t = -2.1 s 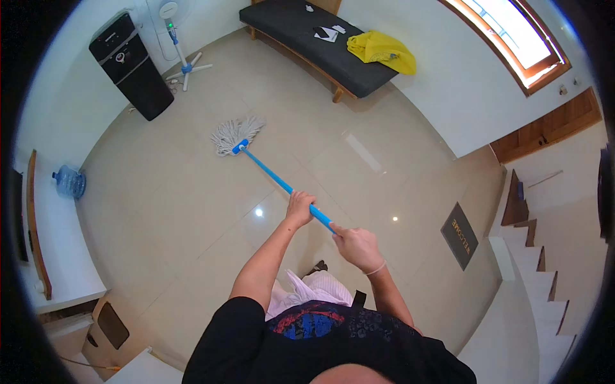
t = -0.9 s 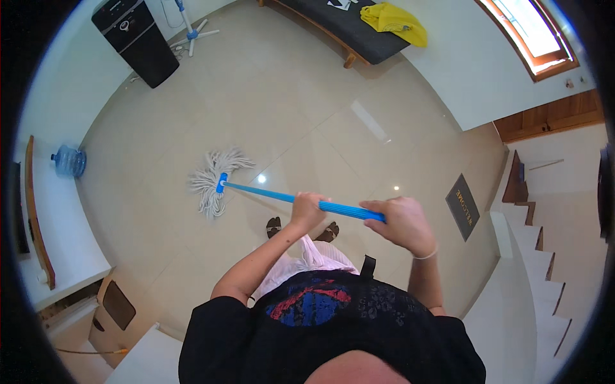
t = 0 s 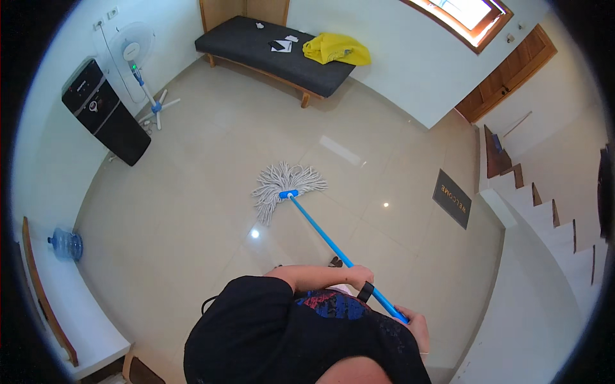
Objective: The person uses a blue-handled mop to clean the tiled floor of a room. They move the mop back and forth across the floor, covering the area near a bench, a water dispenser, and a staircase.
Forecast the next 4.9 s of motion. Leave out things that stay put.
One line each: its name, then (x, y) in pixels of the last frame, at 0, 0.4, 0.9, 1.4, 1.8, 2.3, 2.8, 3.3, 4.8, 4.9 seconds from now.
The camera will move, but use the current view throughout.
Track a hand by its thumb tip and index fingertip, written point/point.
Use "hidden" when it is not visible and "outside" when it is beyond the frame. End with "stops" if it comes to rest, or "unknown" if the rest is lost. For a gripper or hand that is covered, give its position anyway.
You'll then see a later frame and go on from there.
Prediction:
blue-handled string mop: (329, 241) (310, 211) (283, 132) (236, 94) (244, 142) (180, 147) (177, 155) (307, 239) (245, 149) (247, 137)
left hand: (366, 290)/(363, 286) (345, 254)/(345, 253) (325, 168)/(327, 163) (266, 126)/(269, 120) (309, 156)/(314, 153) (227, 164)/(227, 165) (217, 173)/(218, 169) (351, 297)/(355, 294) (249, 209)/(251, 206) (252, 192)/(254, 190)
right hand: (393, 319)/(398, 308) (370, 278)/(376, 269) (337, 167)/(342, 162) (270, 126)/(268, 121) (326, 146)/(320, 140) (226, 161)/(226, 153) (226, 176)/(225, 166) (381, 324)/(393, 311) (228, 207)/(248, 217) (230, 185)/(247, 192)

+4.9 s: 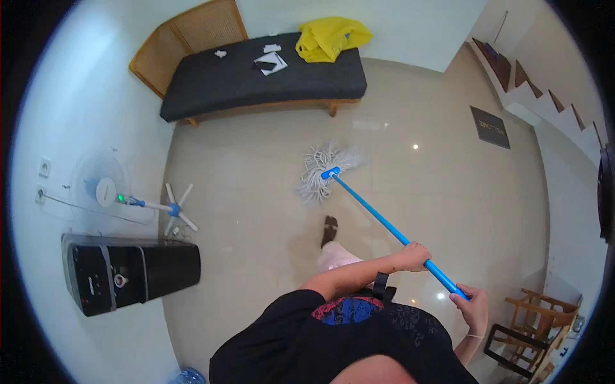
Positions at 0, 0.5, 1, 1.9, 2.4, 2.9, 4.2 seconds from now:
blue-handled string mop: (381, 219) (246, 169) (277, 163) (182, 153) (241, 141) (274, 131) (284, 137)
left hand: (423, 266)/(419, 262) (287, 183)/(286, 183) (339, 195)/(337, 195) (225, 164)/(221, 158) (302, 166)/(302, 164) (306, 173)/(307, 171) (329, 168)/(327, 168)
right hand: (452, 296)/(459, 286) (307, 182)/(307, 174) (351, 196)/(359, 183) (218, 162)/(217, 156) (290, 164)/(295, 157) (292, 184)/(304, 177) (355, 155)/(364, 146)

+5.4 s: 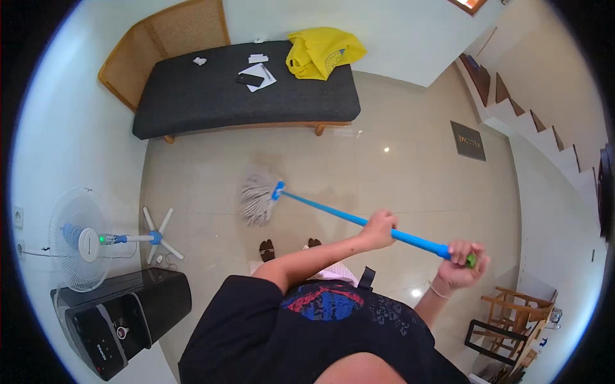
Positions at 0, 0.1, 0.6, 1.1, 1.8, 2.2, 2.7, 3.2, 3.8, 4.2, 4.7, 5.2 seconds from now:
blue-handled string mop: (346, 216) (370, 210) (289, 192) (259, 164) (206, 156) (220, 168) (380, 227) (285, 270) (298, 301) (266, 315) (276, 324) (353, 299)
left hand: (388, 231)/(386, 229) (406, 235)/(405, 232) (329, 201)/(325, 200) (321, 166)/(316, 169) (253, 163)/(252, 162) (269, 174)/(267, 174) (413, 246)/(411, 246) (328, 257)/(329, 257) (354, 284)/(353, 284) (315, 289)/(314, 287) (313, 297)/(312, 299) (377, 296)/(373, 296)
right hand: (481, 250)/(467, 251) (498, 255)/(485, 258) (397, 184)/(395, 197) (379, 132)/(374, 153) (277, 126)/(280, 138) (299, 147)/(304, 164) (491, 260)/(480, 275) (398, 261)/(398, 277) (446, 319)/(432, 331) (378, 303)/(376, 312) (380, 304)/(379, 317) (446, 353)/(432, 362)

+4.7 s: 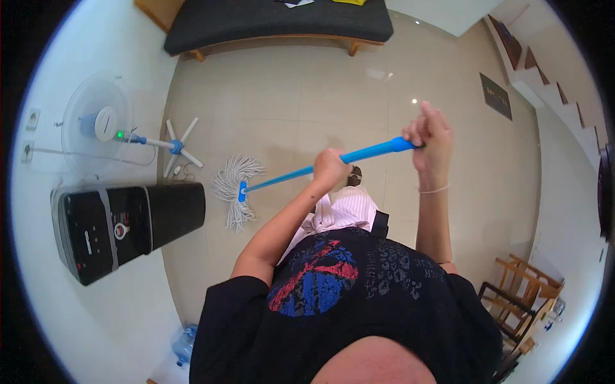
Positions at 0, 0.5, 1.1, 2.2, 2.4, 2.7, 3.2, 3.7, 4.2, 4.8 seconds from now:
blue-handled string mop: (306, 172) (395, 145) (353, 138) (454, 163) (451, 134) (475, 151) (469, 130) (479, 99) (496, 116) (483, 62)
left hand: (347, 162)/(345, 165) (414, 170)/(410, 171) (363, 154)/(361, 154) (443, 196)/(446, 193) (446, 177)/(450, 170) (477, 203)/(480, 202) (469, 187)/(469, 185) (485, 149)/(490, 147) (498, 166)/(502, 166) (497, 104)/(497, 91)
right hand: (432, 105)/(432, 128) (508, 204)/(493, 219) (446, 160)/(440, 177) (473, 235)/(469, 227) (463, 195)/(462, 188) (496, 218)/(496, 213) (482, 194)/(480, 189) (497, 153)/(497, 147) (507, 170)/(505, 168) (490, 94)/(488, 89)

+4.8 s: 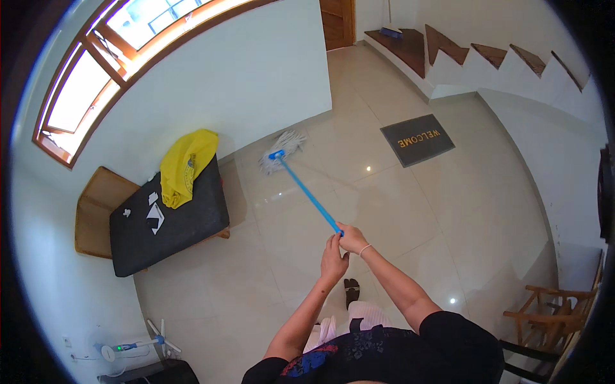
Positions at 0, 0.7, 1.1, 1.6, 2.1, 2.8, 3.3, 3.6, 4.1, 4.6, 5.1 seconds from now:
blue-handled string mop: (307, 192) (365, 265) (315, 235) (305, 202) (386, 259) (335, 165) (361, 279) (326, 261) (256, 207) (329, 301) (265, 304)
left hand: (347, 253)/(338, 233) (422, 298)/(421, 294) (369, 269)/(374, 256) (362, 258)/(353, 229) (428, 311)/(428, 306) (374, 273)/(369, 253) (400, 278)/(400, 261) (381, 286)/(379, 272) (339, 291)/(324, 277) (403, 314)/(408, 304) (325, 304)/(327, 300)
right hand: (337, 236)/(337, 223) (452, 313)/(453, 297) (388, 279)/(385, 267) (372, 233)/(371, 226) (446, 334)/(448, 321) (357, 201)/(357, 194) (462, 332)/(461, 318) (404, 309)/(402, 296) (294, 232)/(294, 222) (430, 342)/(428, 323) (337, 332)/(330, 315)

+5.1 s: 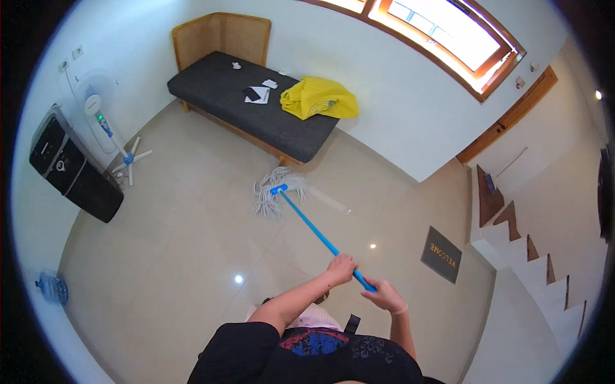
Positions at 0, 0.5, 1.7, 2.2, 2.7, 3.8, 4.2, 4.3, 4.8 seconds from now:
blue-handled string mop: (316, 231) (294, 242) (372, 373) (373, 334) (421, 274) (333, 300) (256, 259) (246, 244) (303, 355)
left hand: (351, 273)/(352, 272) (319, 288)/(323, 281) outside (351, 382)/(354, 379) (398, 311)/(411, 301) (343, 340)/(360, 332) (284, 317)/(289, 306) (272, 301)/(276, 290) (323, 380)/(328, 375)
right hand: (362, 294)/(364, 279) (327, 308)/(329, 292) outside outside (422, 323)/(424, 320) (369, 383)/(377, 361) (285, 334)/(289, 318) (269, 314)/(272, 301) outside

